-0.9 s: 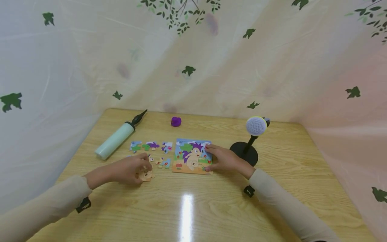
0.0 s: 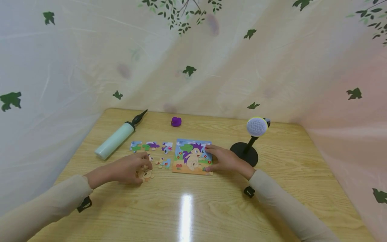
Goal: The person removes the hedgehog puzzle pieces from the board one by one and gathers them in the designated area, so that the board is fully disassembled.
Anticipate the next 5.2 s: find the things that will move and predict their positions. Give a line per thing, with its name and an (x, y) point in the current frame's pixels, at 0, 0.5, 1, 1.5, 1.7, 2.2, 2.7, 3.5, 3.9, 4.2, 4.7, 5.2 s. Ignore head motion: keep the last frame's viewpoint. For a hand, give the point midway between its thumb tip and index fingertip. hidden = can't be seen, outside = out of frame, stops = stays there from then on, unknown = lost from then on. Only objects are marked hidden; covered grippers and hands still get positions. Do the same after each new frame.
left hand: (147, 176) (147, 178) (148, 179) (148, 179) (148, 179) (158, 172) (195, 165) (207, 167) (208, 168) (208, 168) (208, 168) (204, 166)

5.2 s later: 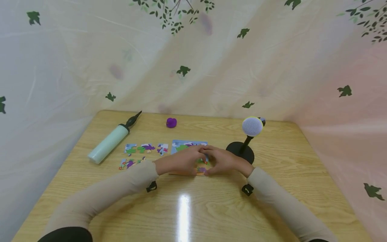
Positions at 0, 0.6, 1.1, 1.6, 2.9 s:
orange corner puzzle piece with gray rock: (200, 169) (175, 168) (158, 179) (158, 184) (157, 185)
left hand: (201, 167) (178, 167) (160, 177) (161, 182) (160, 184)

